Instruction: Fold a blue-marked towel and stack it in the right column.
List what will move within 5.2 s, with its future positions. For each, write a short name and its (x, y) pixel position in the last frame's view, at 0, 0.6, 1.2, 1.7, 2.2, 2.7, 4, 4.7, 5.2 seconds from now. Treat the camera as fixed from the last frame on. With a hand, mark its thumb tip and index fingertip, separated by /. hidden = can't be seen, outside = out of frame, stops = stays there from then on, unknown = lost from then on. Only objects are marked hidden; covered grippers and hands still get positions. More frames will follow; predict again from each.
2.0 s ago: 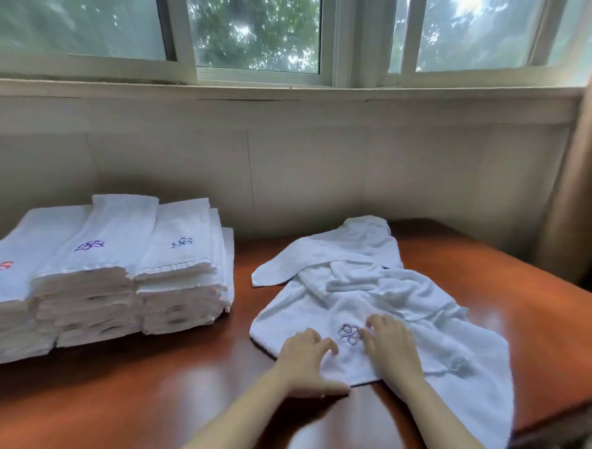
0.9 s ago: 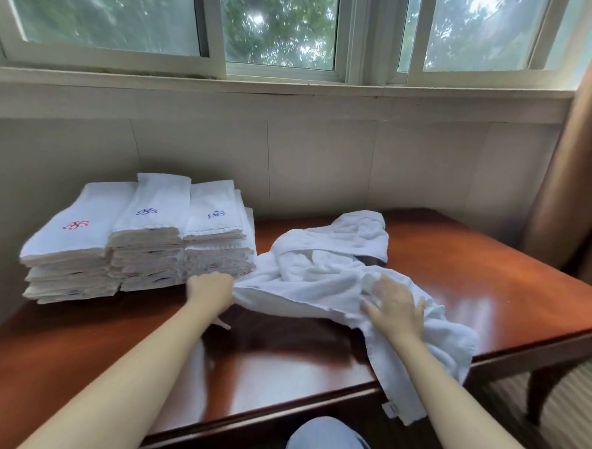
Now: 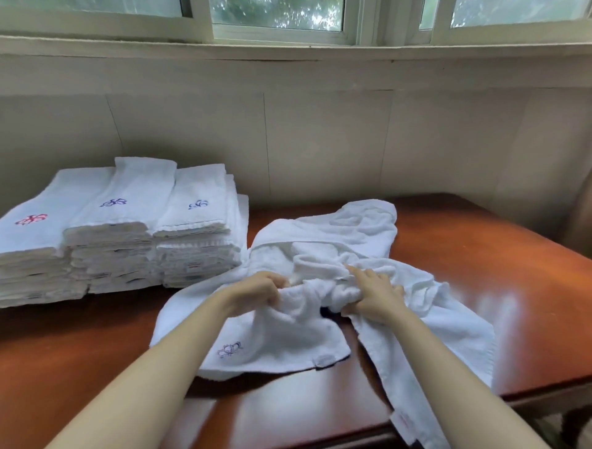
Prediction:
white towel with purple flower: (273, 315) (239, 329) (230, 319) (209, 385) (194, 367) (179, 367) (195, 352) (123, 339) (117, 313)
crumpled white towel with tag: (430, 329) (457, 319) stops
left hand: (272, 305)/(279, 295) (255, 301)/(245, 303) (188, 318)/(205, 319) (193, 400)/(186, 404) (57, 376)/(67, 343) (142, 361)/(115, 336) (99, 293)/(70, 295) outside outside
right hand: (339, 308)/(345, 266) (335, 283)/(345, 259) (332, 292)/(324, 275) (243, 361)/(251, 321) (361, 249)/(380, 236) (218, 338)/(223, 321) (339, 240)/(332, 218) (387, 130)/(377, 118) outside

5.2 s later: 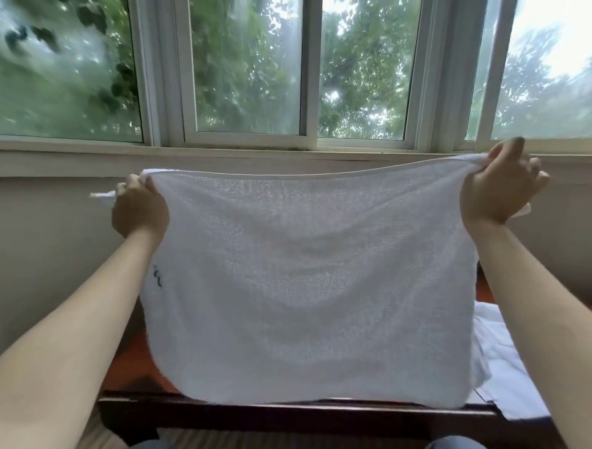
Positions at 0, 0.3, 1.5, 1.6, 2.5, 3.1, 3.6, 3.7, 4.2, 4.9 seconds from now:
white towel with purple flower: (310, 287) (310, 306) (299, 366) (299, 364) (280, 367) (322, 356) (310, 356) (311, 356) (300, 358) (306, 367)
left hand: (140, 175)/(133, 186) (193, 212)/(180, 218) (176, 346)/(176, 329) (172, 347)/(176, 330) (319, 333)/(327, 332) (396, 315)/(392, 309) (397, 330)/(379, 312) (399, 331)/(380, 313) (400, 343)/(386, 322) (244, 327)/(232, 316)
right hand: (503, 172)/(499, 153) (431, 220)/(426, 216) unknown

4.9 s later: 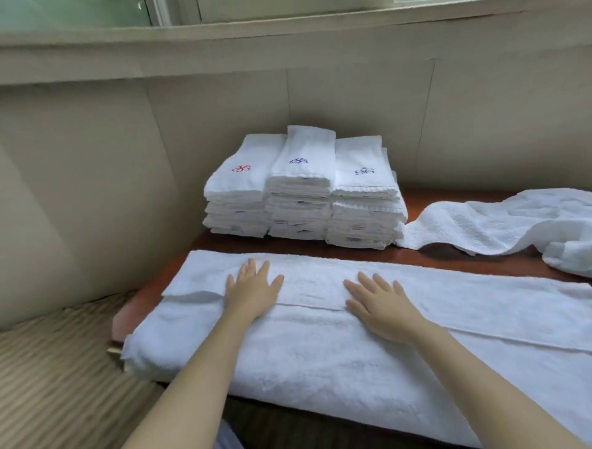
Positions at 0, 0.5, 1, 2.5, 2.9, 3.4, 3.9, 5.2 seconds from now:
white towel with purple flower: (361, 333) (351, 336) (353, 338) (346, 306) (344, 303) (345, 293) stops
left hand: (279, 274)/(265, 258) (179, 277)/(158, 268) (166, 282)/(155, 268) (261, 310)/(251, 270) (247, 300)/(250, 278) (188, 276)/(186, 284) (179, 272)/(175, 263) (421, 275)/(417, 285)
right hand: (348, 298)/(346, 276) (330, 300)/(333, 285) (342, 306)/(342, 308) (357, 280)/(355, 267) (345, 273)/(357, 286) (351, 264)/(365, 275) (345, 266)/(365, 269) outside

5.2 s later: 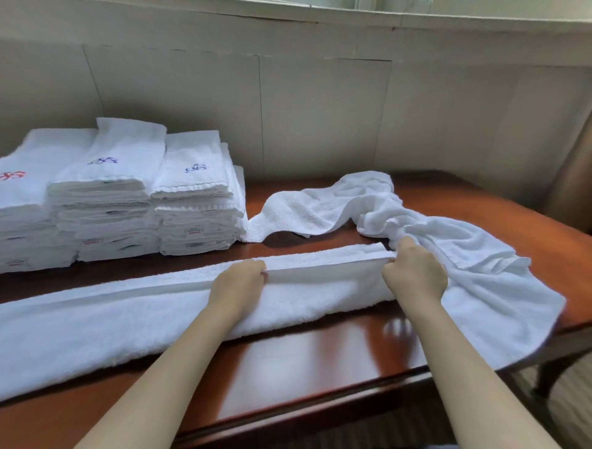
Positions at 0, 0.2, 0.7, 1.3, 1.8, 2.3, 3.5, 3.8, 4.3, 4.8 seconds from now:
white towel with purple flower: (180, 310) (183, 309) (196, 305) (200, 305) (200, 305) (198, 307) (209, 305) (208, 300) (192, 304) (193, 304)
left hand: (260, 267)/(259, 277) (258, 265)/(255, 277) (253, 257)/(252, 267) (251, 250)/(250, 256) (242, 263)/(239, 262) (227, 259)/(220, 267) (54, 287)/(66, 292) (69, 280)/(71, 284) outside outside
right hand: (402, 260)/(402, 250) (407, 241)/(409, 250) (413, 250)/(411, 259) (401, 246)/(399, 254) (396, 256)/(397, 259) (398, 256)/(405, 250) (231, 267)/(219, 256) (243, 260)/(231, 253) (131, 303)/(144, 284) (135, 295)/(142, 295)

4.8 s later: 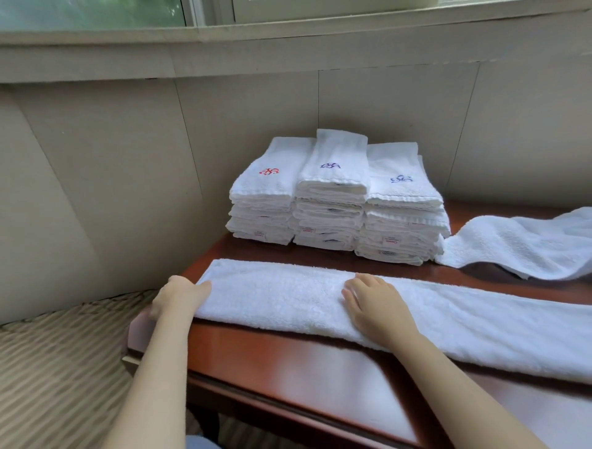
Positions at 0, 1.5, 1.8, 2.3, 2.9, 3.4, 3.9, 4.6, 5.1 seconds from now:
white towel with purple flower: (388, 313) (484, 320) (476, 319) (445, 310) (456, 314) (464, 315) (463, 318) (464, 320) (443, 345)
left hand: (200, 285)/(180, 293) (383, 272)/(377, 291) (408, 293)/(376, 279) (356, 274)/(320, 258) (378, 276)/(343, 266) (368, 281)/(347, 277) (429, 295)/(415, 270) (385, 297)/(368, 303) (348, 273)/(334, 277)
right hand: (345, 287)/(345, 288) (580, 312)/(588, 298) (552, 315)/(566, 307) (571, 276)/(582, 280) outside outside (539, 308)/(535, 293) (499, 296)/(505, 289) (491, 318)/(519, 343)

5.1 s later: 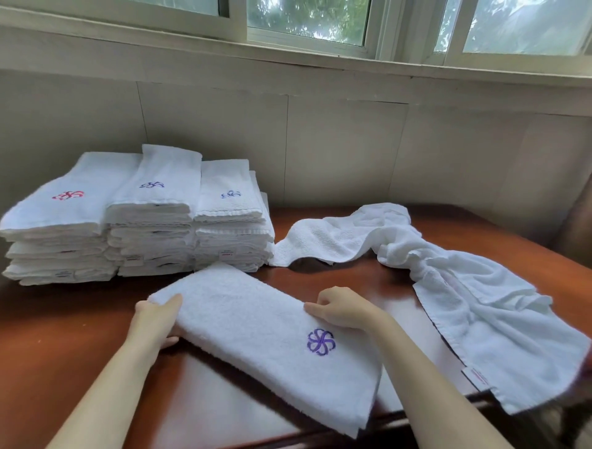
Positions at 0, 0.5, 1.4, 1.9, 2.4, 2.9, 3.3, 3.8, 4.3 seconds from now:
white towel with purple flower: (273, 338) (278, 349) (290, 365) (224, 288) (129, 187) (23, 148) (92, 190) (106, 196) (97, 188)
left hand: (180, 296)/(168, 304) (240, 308)/(225, 294) (234, 300)/(232, 291) (178, 191)/(172, 170) (53, 105)/outside outside (65, 126)/(52, 113) (92, 156)/(85, 163) (111, 179)/(102, 166)
right hand: (303, 304)/(323, 317) (293, 320)/(313, 337) (289, 285)/(282, 298) (251, 213)/(247, 198) (178, 145)/(171, 121) (58, 65)/(56, 50) (132, 149)/(130, 143) (137, 161)/(146, 156) (113, 166)/(136, 165)

